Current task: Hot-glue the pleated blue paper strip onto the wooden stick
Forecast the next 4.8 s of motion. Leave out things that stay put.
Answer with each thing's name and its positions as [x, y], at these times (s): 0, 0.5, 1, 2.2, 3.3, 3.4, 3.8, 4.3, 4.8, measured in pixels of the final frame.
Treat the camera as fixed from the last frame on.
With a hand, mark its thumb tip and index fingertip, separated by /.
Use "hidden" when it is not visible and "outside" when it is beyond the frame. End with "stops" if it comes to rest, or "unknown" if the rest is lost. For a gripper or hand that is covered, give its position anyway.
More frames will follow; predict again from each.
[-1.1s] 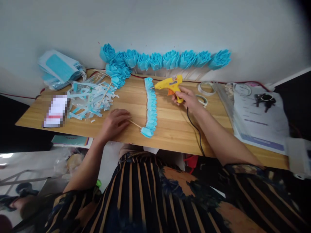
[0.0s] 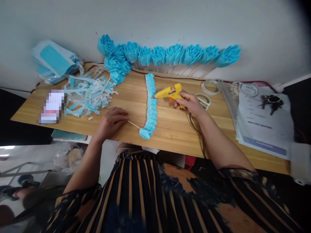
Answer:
yellow hot glue gun: [172, 93] [175, 90] [174, 92] [171, 98] [172, 102] [171, 103] [172, 102] [171, 105] [170, 107]
right hand: [174, 100]/[174, 101] [176, 99]/[175, 99] [176, 100]/[174, 101] [175, 105]/[174, 106] [177, 108]/[174, 108] [176, 110]/[173, 110] [176, 110]/[173, 110] [176, 112]/[172, 112] [175, 115]/[171, 114]

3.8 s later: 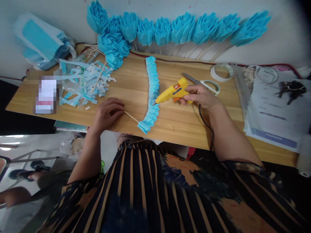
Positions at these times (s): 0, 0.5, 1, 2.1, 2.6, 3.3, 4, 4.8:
yellow hot glue gun: [176, 90] [175, 93] [174, 96] [172, 102] [167, 106] [177, 96] [169, 105] [174, 100]
right hand: [181, 98]/[177, 99] [180, 100]/[175, 101] [179, 104]/[174, 104] [180, 106]/[172, 106] [175, 110]/[169, 109] [184, 105]/[177, 104] [175, 111]/[169, 110] [180, 107]/[175, 106]

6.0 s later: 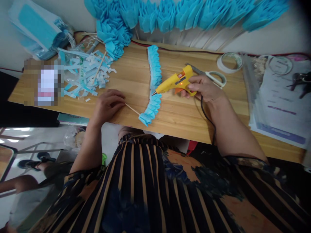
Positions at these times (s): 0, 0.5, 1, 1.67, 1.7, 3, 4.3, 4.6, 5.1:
yellow hot glue gun: [179, 80] [178, 86] [171, 96] [175, 90] [175, 90] [187, 79] [183, 76] stops
right hand: [187, 88]/[181, 91] [185, 94]/[180, 96] [178, 102]/[171, 101] [182, 96]/[175, 96] [182, 96]/[175, 96] [193, 87]/[186, 90] [189, 84]/[186, 88] stops

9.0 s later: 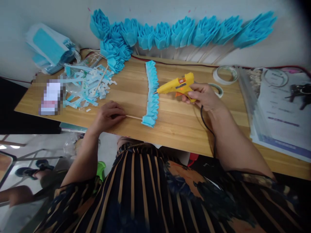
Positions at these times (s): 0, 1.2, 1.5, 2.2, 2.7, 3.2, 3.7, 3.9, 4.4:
yellow hot glue gun: [180, 85] [176, 87] [174, 88] [176, 83] [174, 86] [175, 81] [172, 85] [172, 84] [181, 69]
right hand: [186, 94]/[182, 96] [179, 95]/[178, 94] [176, 96]/[177, 97] [179, 90]/[177, 92] [176, 92]/[176, 95] [177, 88]/[176, 92] [174, 91]/[173, 94] [173, 91]/[173, 93] [184, 74]/[183, 82]

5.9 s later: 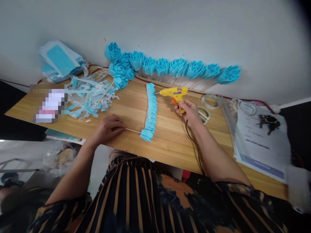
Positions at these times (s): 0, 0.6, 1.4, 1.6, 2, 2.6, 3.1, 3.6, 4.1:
yellow hot glue gun: [176, 94] [169, 96] [170, 85] [170, 89] [168, 91] [167, 92] [169, 89] [167, 87] [165, 91]
right hand: [176, 102]/[175, 103] [169, 104]/[167, 105] [172, 93]/[171, 97] [170, 96]/[169, 98] [169, 98]/[168, 101] [169, 98]/[168, 101] [170, 95]/[169, 98] [170, 94]/[169, 98] [167, 96]/[167, 100]

